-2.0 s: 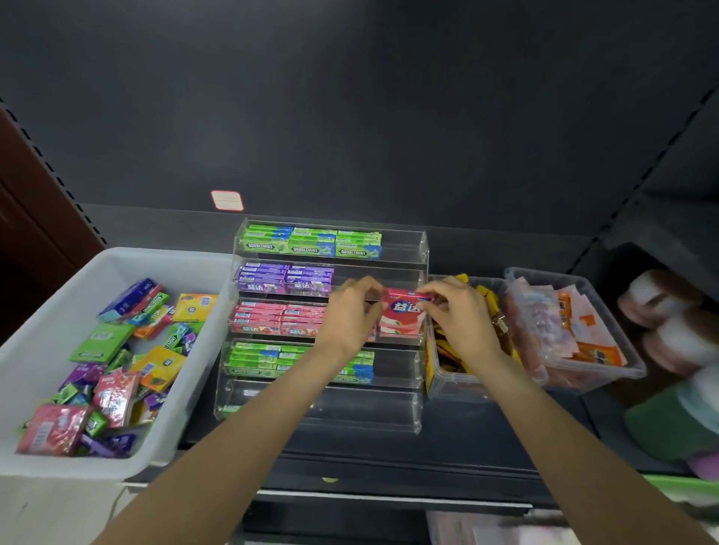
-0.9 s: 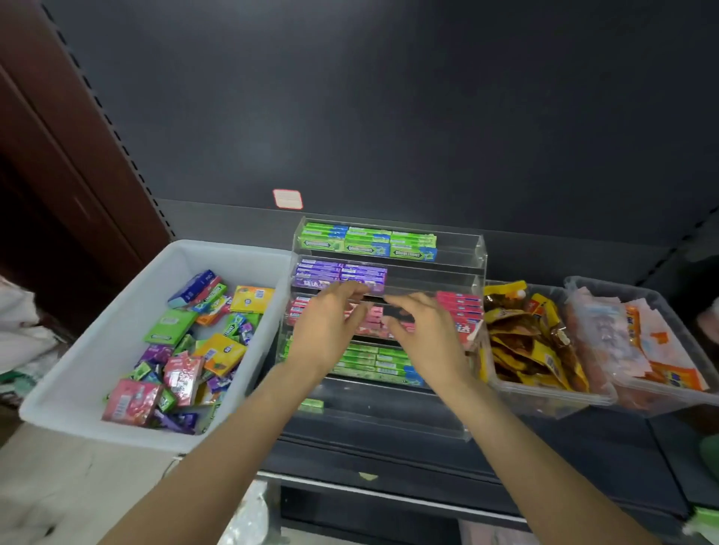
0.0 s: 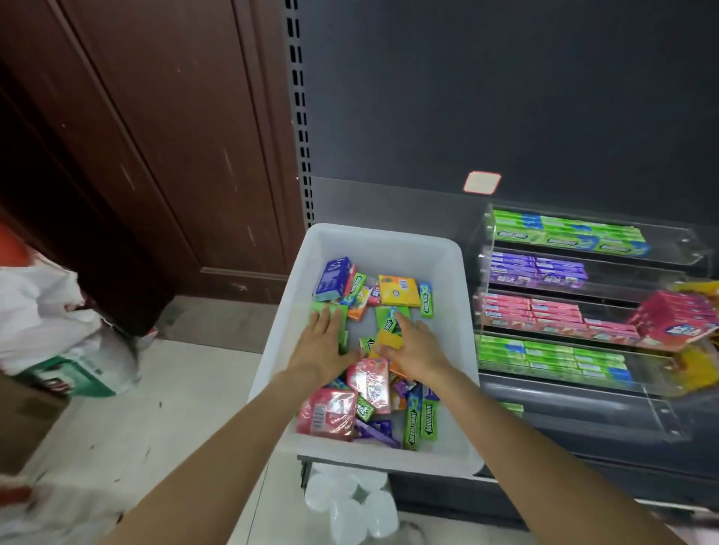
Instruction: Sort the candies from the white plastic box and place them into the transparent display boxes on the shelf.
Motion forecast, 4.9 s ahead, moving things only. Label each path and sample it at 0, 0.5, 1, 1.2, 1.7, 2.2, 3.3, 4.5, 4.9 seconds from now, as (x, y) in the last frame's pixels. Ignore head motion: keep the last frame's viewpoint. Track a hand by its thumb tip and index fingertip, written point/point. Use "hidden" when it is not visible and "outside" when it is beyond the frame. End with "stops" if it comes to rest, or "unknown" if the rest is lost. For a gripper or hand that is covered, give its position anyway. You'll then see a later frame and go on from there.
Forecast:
purple gum stick pack: hidden hidden (401, 324) (400, 323) (437, 322) (478, 340) (623, 278) hidden hidden
purple gum stick pack: hidden (432, 381) (432, 381) (432, 381) (432, 381) (433, 377) (561, 271) (563, 255) (613, 266)
left hand: (362, 347)/(336, 302) (369, 346)/(339, 300) (370, 347)/(342, 301) (371, 348)/(342, 301) (392, 338)/(386, 312) (439, 382)/(432, 343) (567, 255)/(558, 245) (575, 241)/(566, 232) (621, 263)/(614, 252)
right hand: (373, 343)/(396, 307) (414, 323)/(405, 320) (398, 326)/(408, 315) (399, 325)/(403, 316) (436, 304)/(442, 298) (486, 322)/(495, 320) (621, 270)/(615, 247) (587, 281)/(576, 277) (628, 260)/(624, 247)

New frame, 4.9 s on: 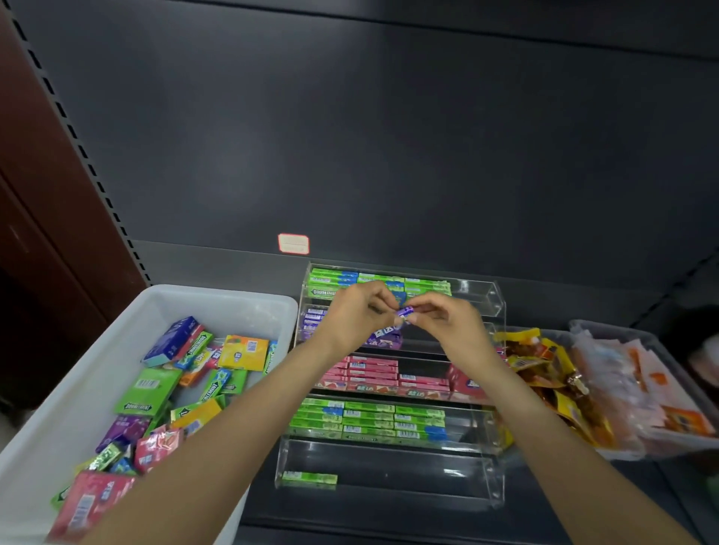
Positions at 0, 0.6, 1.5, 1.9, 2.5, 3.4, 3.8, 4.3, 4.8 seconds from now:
purple gum stick pack: (393, 323) (424, 327) stops
green gum stick pack: (135, 493) (135, 493) (135, 493) (135, 493) (135, 493) (87, 447) (68, 415) (42, 429) (40, 430)
left hand: (400, 319)/(395, 308) (393, 338)/(398, 306) (398, 337)/(408, 308) (391, 332)/(394, 302) (100, 388)/(105, 374) (48, 431)/(59, 381) (64, 417)/(85, 396) (38, 430)/(59, 408) (38, 432)/(58, 409)
right hand: (407, 316)/(400, 303) (445, 325)/(445, 317) (424, 335)/(443, 319) (423, 329)/(441, 311) (173, 388)/(170, 384) (110, 438)/(116, 428) (122, 435)/(126, 410) (118, 466)/(131, 454) (127, 451)/(141, 454)

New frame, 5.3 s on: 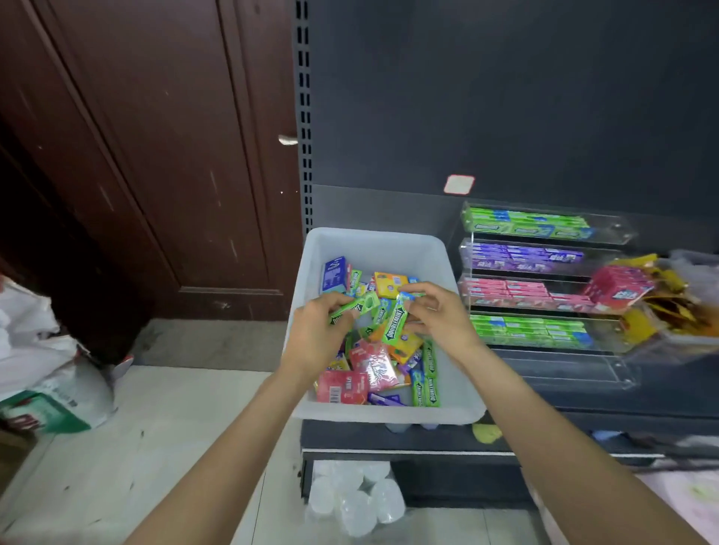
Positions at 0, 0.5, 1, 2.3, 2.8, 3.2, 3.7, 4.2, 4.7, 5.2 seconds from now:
green gum stick pack: (355, 307) (515, 322) (510, 324) (521, 357) (494, 360) (495, 361) (491, 365) (497, 365) (494, 362) (491, 359)
green Doublemint stick pack: (397, 319) (535, 341) (505, 365) (492, 370) stops
yellow gum box: (402, 343) (402, 343) (402, 343) (402, 343) (402, 343) (402, 343) (402, 343) (402, 343) (402, 343) (387, 334)
left hand: (352, 307)/(352, 294) (503, 326)/(500, 312) (497, 328)/(493, 315) (499, 383)/(459, 347) (493, 382)/(467, 347) (478, 392)/(477, 361) (478, 391)/(473, 352) (498, 388)/(479, 356) (523, 335)/(507, 322) (364, 343)/(354, 322)
right hand: (406, 303)/(399, 290) (546, 344)/(558, 336) (523, 364)/(516, 358) (535, 357)/(527, 347) (514, 362)/(501, 353) (516, 361)/(500, 349) (506, 366)/(495, 358) (520, 373)/(508, 352) (527, 345)/(512, 332) (398, 340)/(392, 316)

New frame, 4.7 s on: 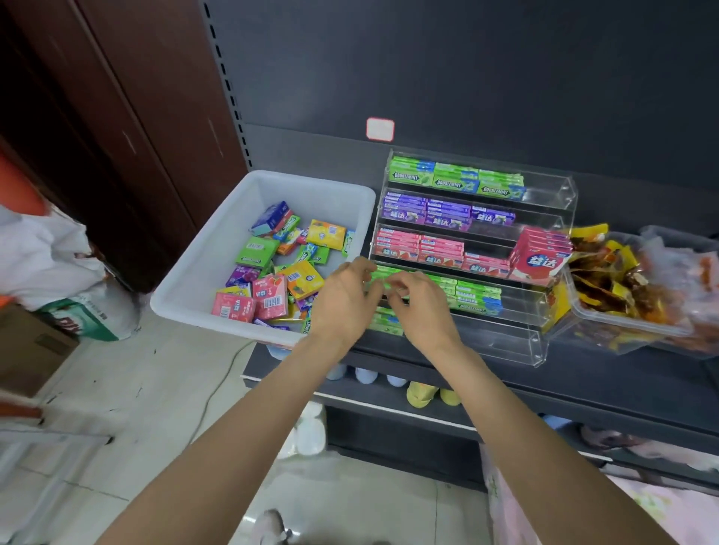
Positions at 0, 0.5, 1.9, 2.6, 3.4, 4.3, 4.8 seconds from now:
pink gum stick pack: hidden hidden (275, 283) (269, 258) (345, 258) (424, 237) (529, 228)
purple gum stick pack: hidden hidden hidden hidden (319, 299) (392, 219) (465, 233)
yellow gum box: (301, 279) (296, 274) (314, 277) (314, 278) (322, 264) stops
pink gum box: (271, 297) (270, 295) (261, 252) stops
left hand: (376, 275)/(371, 264) (252, 272)/(254, 254) (276, 293)/(287, 261) (259, 259)/(270, 252) (300, 302)/(306, 287) (368, 208)/(379, 198) (469, 226)/(468, 215)
right hand: (390, 290)/(385, 278) (280, 273)/(288, 253) (302, 292)/(294, 259) (284, 278)/(292, 247) (348, 264)/(346, 257) (429, 251)/(429, 241) (531, 243)/(529, 232)

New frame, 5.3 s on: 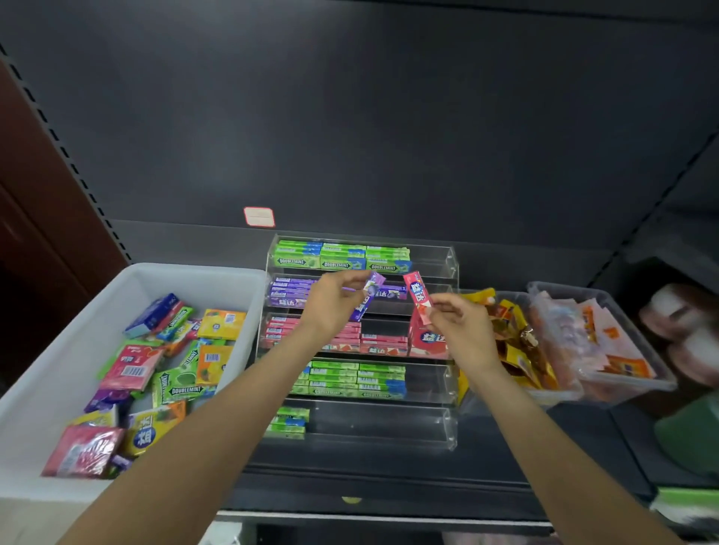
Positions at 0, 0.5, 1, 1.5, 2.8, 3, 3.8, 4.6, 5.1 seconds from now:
pink gum stick pack: (419, 297) (443, 280) (430, 284) (397, 305) (386, 331) stops
purple gum stick pack: (367, 296) (390, 293) stops
green and blue Doublemint stick pack: hidden hidden hidden hidden hidden hidden (47, 349) (96, 312) (117, 326)
green and blue Doublemint stick pack: hidden hidden hidden hidden hidden hidden hidden (205, 346) (199, 328)
left hand: (366, 289)/(368, 269) (382, 288)/(389, 286) (383, 287)/(383, 281) (385, 295)/(390, 290) (274, 322)/(281, 312) (171, 341)/(178, 330) (139, 375)/(149, 346) (198, 347)/(200, 338) (201, 324)/(200, 317)
right hand: (426, 310)/(422, 296) (450, 290)/(449, 281) (438, 293)/(437, 281) (418, 309)/(414, 286) (305, 327)/(303, 311) (218, 346)/(216, 331) (157, 356)/(178, 346) (218, 321)/(220, 314) (249, 330)/(248, 320)

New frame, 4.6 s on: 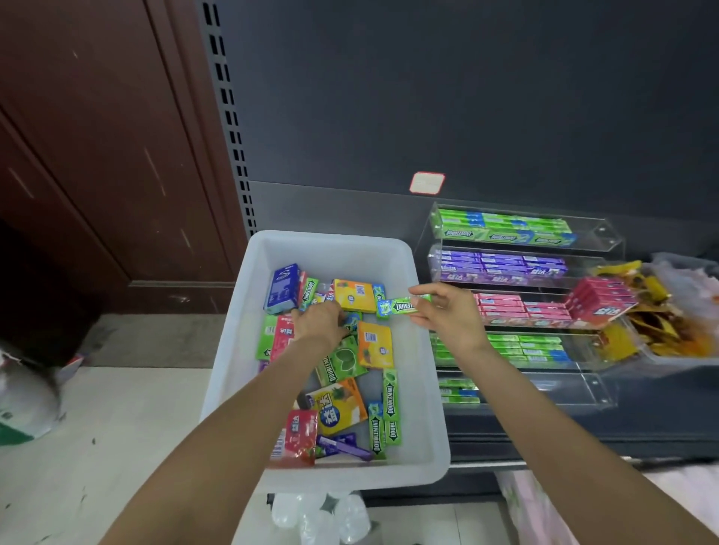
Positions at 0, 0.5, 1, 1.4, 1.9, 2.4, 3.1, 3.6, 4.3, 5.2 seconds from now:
green and blue Doublemint stick pack: (402, 305) (452, 312) (554, 375) (535, 390) (499, 406) (507, 407) stops
green and blue Doublemint stick pack: (351, 320) (398, 307) (488, 360) (475, 381) (477, 392) (508, 400) (489, 381) (476, 380) (463, 381) (463, 389)
left hand: (345, 322)/(341, 312) (403, 303)/(399, 296) (502, 352)/(496, 350) (485, 380)/(483, 372) (489, 388)/(487, 381) (519, 400)/(518, 388) (468, 421)/(467, 381) (466, 420)/(466, 378) (479, 418)/(471, 379) (306, 418)/(299, 367)
right hand: (411, 299)/(407, 291) (465, 310)/(459, 300) (551, 372)/(554, 352) (530, 387)/(517, 367) (508, 402)/(482, 392) (527, 396)/(520, 386) (514, 388)/(509, 380) (503, 391)/(498, 372) (496, 406)/(486, 377) (337, 436)/(326, 379)

